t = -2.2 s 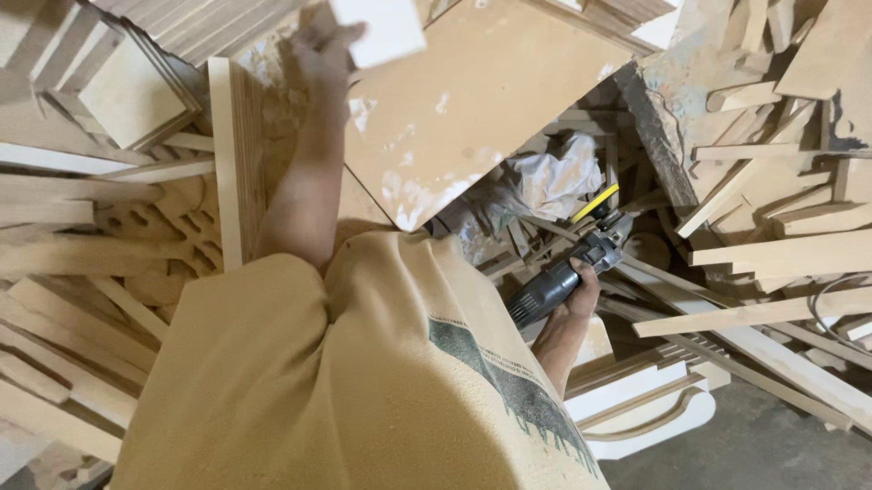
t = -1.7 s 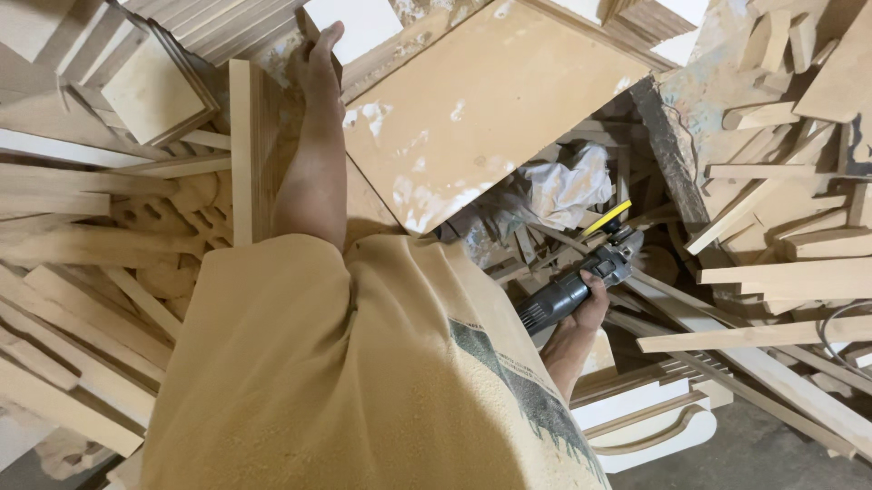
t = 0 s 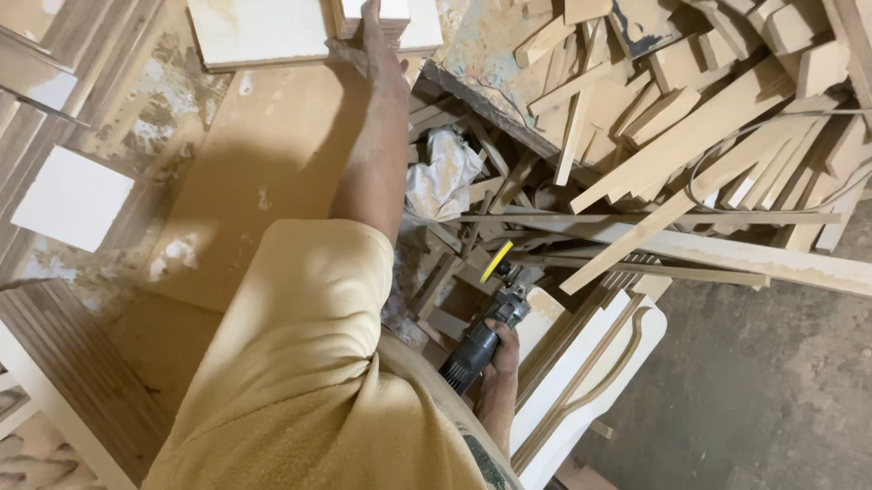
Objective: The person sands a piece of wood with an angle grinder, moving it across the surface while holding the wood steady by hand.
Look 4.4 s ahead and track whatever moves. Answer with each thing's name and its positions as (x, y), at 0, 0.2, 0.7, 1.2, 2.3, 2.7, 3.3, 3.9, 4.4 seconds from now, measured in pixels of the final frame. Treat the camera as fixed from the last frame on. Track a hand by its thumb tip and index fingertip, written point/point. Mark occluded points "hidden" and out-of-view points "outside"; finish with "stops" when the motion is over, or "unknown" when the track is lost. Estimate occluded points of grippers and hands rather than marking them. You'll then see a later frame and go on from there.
angle grinder with yellow sanding disc: (493, 321) (494, 316) (496, 322) (477, 307) (461, 298) stops
stack of white-faced plywood squares: (373, 15) (373, 13) (335, 55) (269, 213) (279, 236) (278, 244) (272, 241) stops
left hand: (368, 3)/(328, 38) (376, 4)/(330, 46) (303, 70)/(314, 79) (287, 262)/(233, 207) (322, 262)/(283, 187) (319, 271)/(287, 194) (288, 212)/(273, 190) (279, 207)/(270, 188) (278, 202)/(284, 180)
right hand: (489, 322)/(485, 314) (487, 320)/(483, 313) (489, 322)/(490, 314) (473, 309)/(468, 304) (453, 307)/(453, 292) (456, 304)/(454, 292) (459, 303)/(458, 289) stops

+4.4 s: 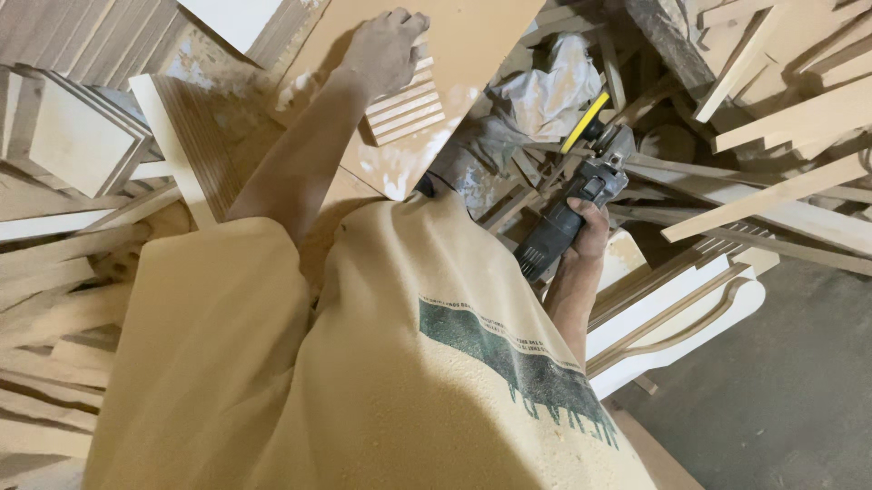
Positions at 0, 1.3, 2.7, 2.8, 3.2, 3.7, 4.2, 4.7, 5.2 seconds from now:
angle grinder with yellow sanding disc: (580, 197) (576, 192) (540, 151) (521, 135) (442, 114) (454, 93) (455, 111) (446, 133) (459, 152)
stack of white-faced plywood squares: (399, 90) (419, 84) (414, 95) (414, 97) (414, 100) (416, 104) stops
left hand: (414, 49)/(425, 25) (424, 149)/(396, 44) (423, 157)/(352, 76) (424, 154)/(355, 79) (417, 154)/(363, 81) stops
right hand: (573, 202)/(574, 186) (566, 198)/(565, 179) (520, 175)/(529, 162) (508, 168)/(521, 149) (451, 152)/(462, 111) (471, 137)/(471, 93) (475, 159)/(471, 110) (471, 169)/(460, 118) (479, 191)/(475, 148)

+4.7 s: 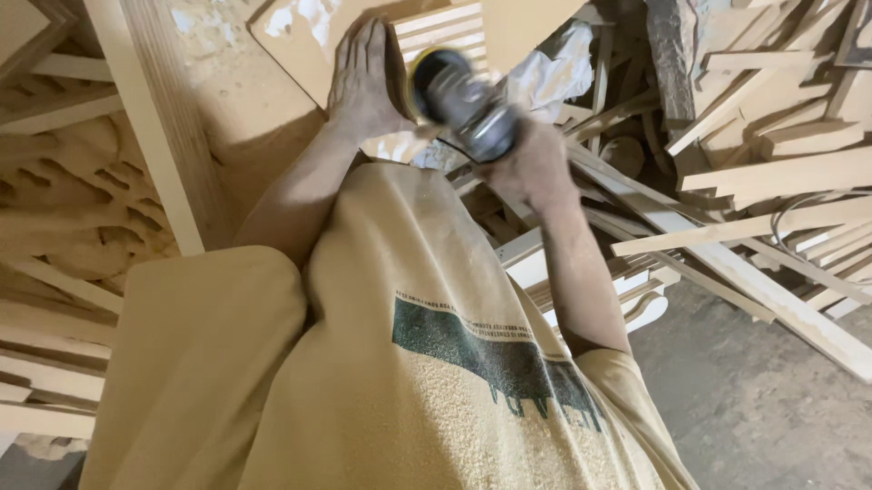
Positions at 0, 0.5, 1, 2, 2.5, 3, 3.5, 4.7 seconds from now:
angle grinder with yellow sanding disc: (477, 120) (482, 143) (514, 161) (467, 133) (471, 86) (460, 100) (456, 138) (567, 204)
left hand: (426, 120)/(380, 21) (419, 121)/(381, 24) (421, 122)/(381, 25) (428, 126)/(379, 23) (417, 122)/(384, 25) (419, 121)/(384, 26) (417, 101)/(381, 25) (437, 132)/(404, 17)
right hand: (493, 167)/(496, 107) (493, 191)/(500, 143) (515, 194)/(533, 150) (484, 174)/(489, 105) (487, 140)/(493, 89) (475, 149)/(484, 101) (469, 186)/(481, 139) (551, 209)/(553, 203)

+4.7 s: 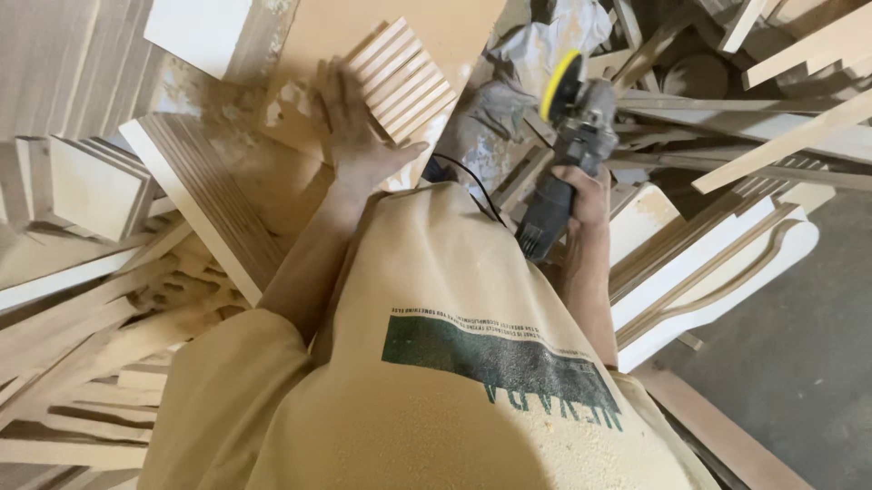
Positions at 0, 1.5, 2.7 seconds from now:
angle grinder with yellow sanding disc: (572, 158) (587, 162) (475, 99)
stack of white-faced plywood squares: (399, 82) (406, 78) (417, 81)
left hand: (424, 144)/(348, 65) (438, 139)/(341, 66) (446, 143)/(362, 72)
right hand: (555, 170)/(560, 162) (571, 178)/(571, 159) (500, 149)/(489, 106)

